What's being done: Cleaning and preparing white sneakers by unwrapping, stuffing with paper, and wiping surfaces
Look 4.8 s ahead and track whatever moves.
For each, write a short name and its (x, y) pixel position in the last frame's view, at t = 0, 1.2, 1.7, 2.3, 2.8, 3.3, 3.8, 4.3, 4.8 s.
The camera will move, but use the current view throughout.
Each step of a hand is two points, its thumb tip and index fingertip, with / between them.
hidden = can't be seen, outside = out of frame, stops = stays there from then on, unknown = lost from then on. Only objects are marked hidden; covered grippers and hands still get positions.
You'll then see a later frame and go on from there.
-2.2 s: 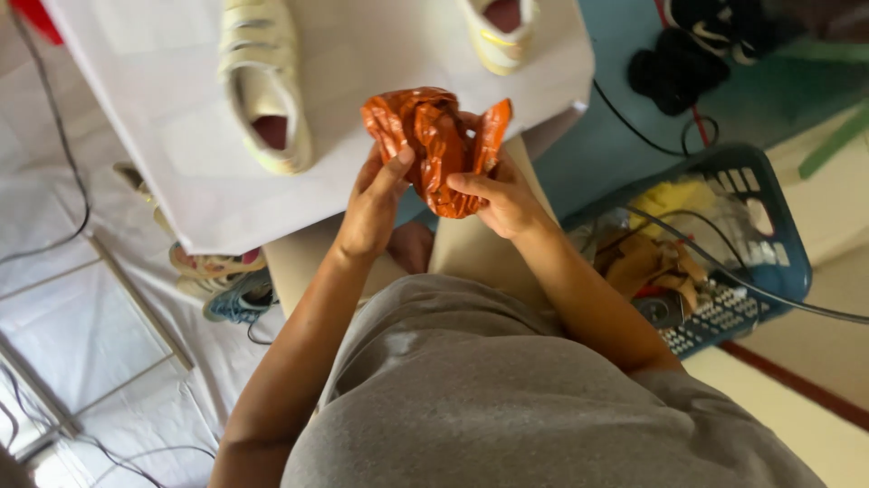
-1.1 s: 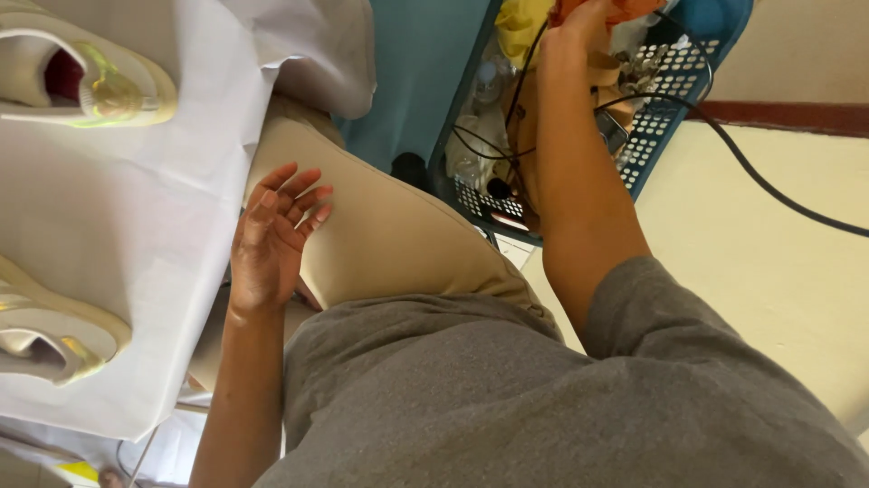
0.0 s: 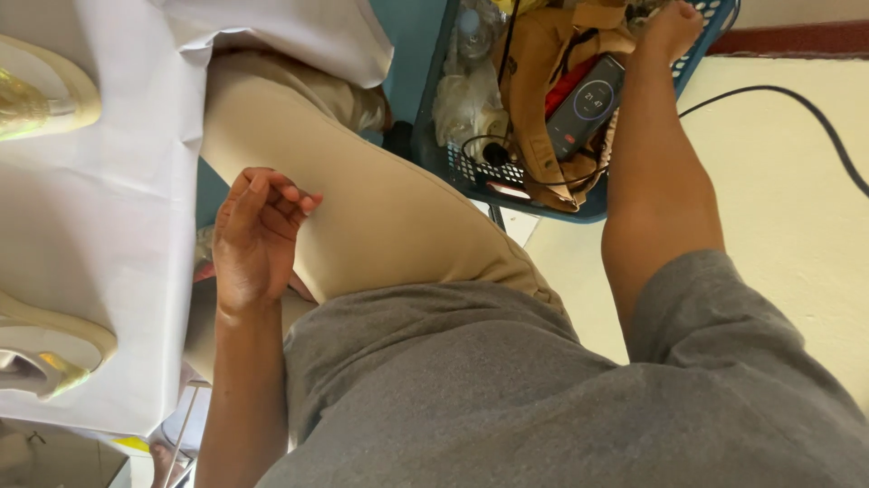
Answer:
crumpled gray paper: hidden hidden hidden (466, 22) (226, 296) (102, 409) (68, 444) (114, 373) (144, 362)
left hand: (260, 179)/(279, 188) (347, 141)/(362, 134) (357, 134)/(371, 127) (360, 180)/(302, 105) (212, 314)/(190, 287) (136, 426)/(62, 427) (100, 447)/(70, 455) (146, 385)/(142, 361) (142, 379)/(123, 367)
right hand: (684, 8)/(679, 3) outside unknown

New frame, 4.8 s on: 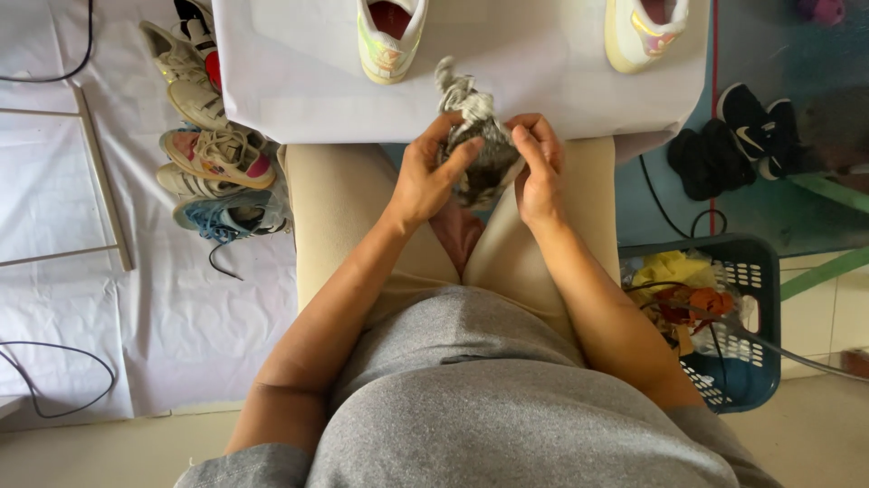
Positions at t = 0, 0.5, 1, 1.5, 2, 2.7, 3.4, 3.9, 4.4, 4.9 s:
crumpled gray paper: (477, 138) (504, 131) (483, 132) (488, 123) (484, 137) (471, 60) (488, 108) (469, 129) (486, 145) (459, 113)
left hand: (479, 145)/(476, 123) (463, 142)/(456, 113) (441, 107)/(450, 109) (467, 134)/(474, 143) (478, 132)/(477, 127) (419, 21)/(435, 6) (485, 140)/(464, 127) (471, 148)/(467, 135) (486, 179)/(476, 130) (461, 143)/(455, 144)
right hand: (517, 131)/(514, 129) (516, 128)/(517, 128) (532, 132)/(539, 133) (494, 136)/(499, 126) (500, 144)/(507, 140) (515, 132)/(518, 107) (514, 135)/(509, 101) (477, 163)/(492, 124) (502, 153)/(501, 123) (470, 155)/(474, 123)

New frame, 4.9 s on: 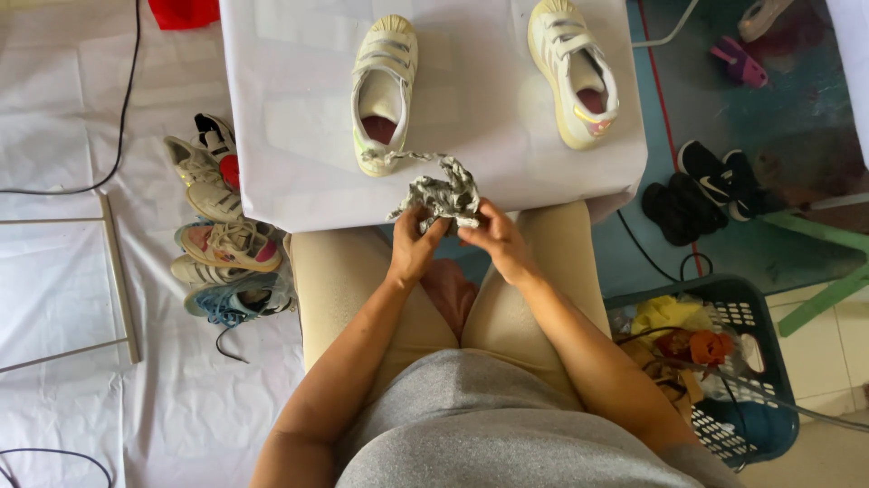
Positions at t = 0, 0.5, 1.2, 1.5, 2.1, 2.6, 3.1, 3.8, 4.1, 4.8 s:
crumpled gray paper: (443, 195) (470, 197) (441, 197) (452, 203) (449, 200) (475, 209) (474, 226) (452, 209) (456, 220) (453, 230)
left hand: (447, 219)/(442, 220) (462, 228)/(460, 203) (438, 210)/(425, 205) (445, 227)/(441, 209) (430, 211)/(428, 194) (458, 212)/(460, 196) (457, 226)/(466, 222) (436, 211)/(441, 213) (445, 203)/(449, 222) (448, 206)/(450, 228)
right hand: (455, 229)/(456, 202) (476, 209)/(477, 193) (449, 226)/(462, 194) (465, 213)/(474, 196) (460, 222)/(462, 222) (484, 222)/(493, 197) (481, 206)/(482, 218) (456, 223)/(481, 180) (472, 221)/(471, 215) (468, 223)/(473, 218)

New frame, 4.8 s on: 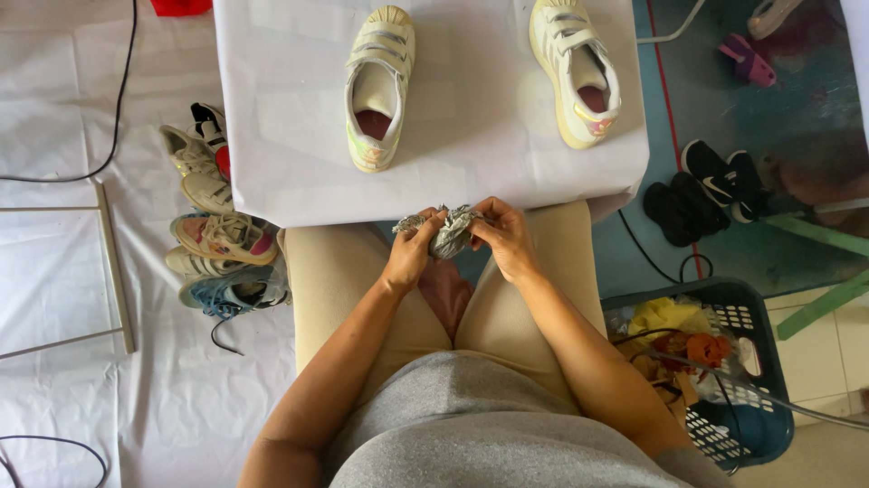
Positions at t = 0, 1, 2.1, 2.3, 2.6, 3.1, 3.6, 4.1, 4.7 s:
crumpled gray paper: (449, 230) (452, 243) (460, 212) (455, 218) (464, 215) (474, 223) (450, 213) (449, 209) (458, 226)
left hand: (445, 206)/(446, 228) (457, 212)/(470, 220) (443, 217)/(443, 204) (442, 221)/(441, 208) (448, 233)/(450, 207) (460, 241)/(461, 221) (430, 209)/(428, 205) (462, 235)/(435, 197) (457, 236)/(465, 232)
right hand: (465, 223)/(470, 218) (459, 226)/(470, 225) (461, 213)/(467, 224) (465, 213)/(459, 220) (485, 201)/(468, 205) (490, 202)/(473, 204) (472, 214)/(462, 213) (461, 223)/(463, 220) (469, 224)/(460, 195)

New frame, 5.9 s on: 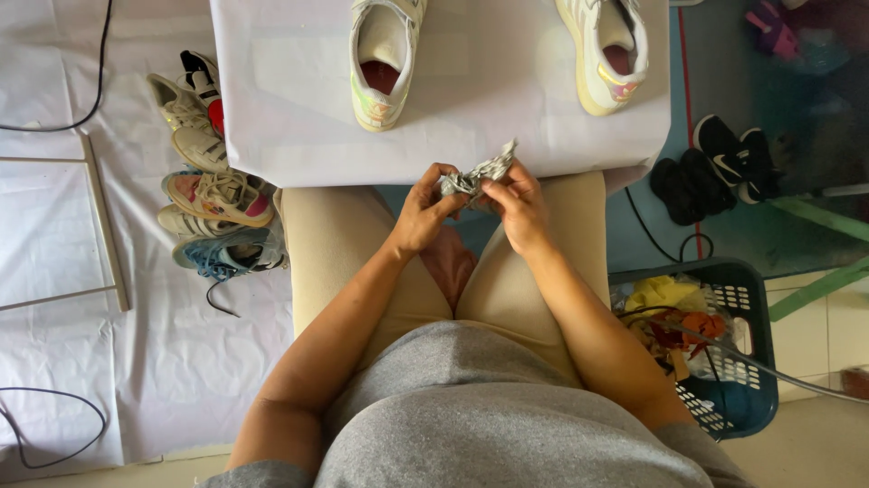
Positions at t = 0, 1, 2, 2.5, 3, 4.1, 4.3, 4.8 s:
crumpled gray paper: (475, 179) (452, 196) (464, 189) (462, 195) (483, 197) (450, 203) (456, 200) (436, 210)
left hand: (465, 196)/(461, 178) (452, 189)/(459, 175) (472, 199)/(461, 180) (478, 217)/(472, 191) (484, 214)/(479, 198) (455, 189)/(466, 170) (462, 187)/(475, 171) (440, 166)/(444, 216)
right hand: (480, 182)/(484, 172) (468, 196)/(456, 187) (477, 184)/(470, 167) (472, 185)/(472, 182) (488, 169)/(484, 180) (462, 194)/(465, 196) (469, 189)/(482, 179) (466, 194)/(488, 171)

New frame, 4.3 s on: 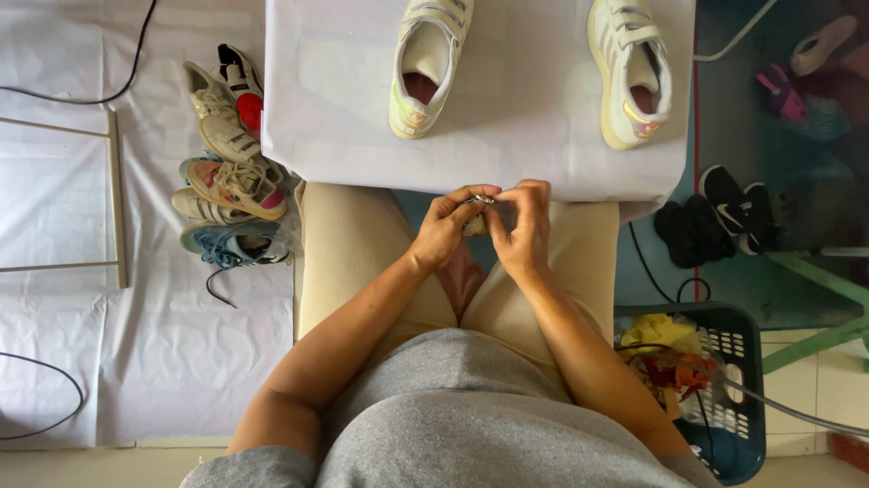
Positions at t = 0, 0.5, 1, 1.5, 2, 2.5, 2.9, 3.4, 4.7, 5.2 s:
crumpled gray paper: (478, 213) (456, 220) (464, 210) (477, 209) (493, 147) (494, 137) hidden hidden hidden hidden
white velcro sneaker: (429, 56) (429, 56) (429, 56) (429, 56) (429, 55) (465, 103) (506, 107) (507, 120) (491, 97) (486, 98)
left hand: (485, 201)/(499, 188) (465, 178)/(462, 228) (483, 201)/(480, 195) (490, 197)/(451, 147) (404, 88)/(436, 6) (480, 114)/(472, 80) (487, 133)/(498, 95) (528, 128)/(536, 103) (464, 140)/(458, 104) (460, 146)/(457, 105)
right hand: (491, 204)/(505, 196) (488, 209)/(511, 188) (485, 218)/(491, 194) (481, 224)/(484, 190) (497, 163)/(510, 127) (495, 153)/(503, 126) (495, 151)/(498, 149) (459, 126)/(466, 110) (454, 194)/(469, 138) (464, 189)/(474, 145)

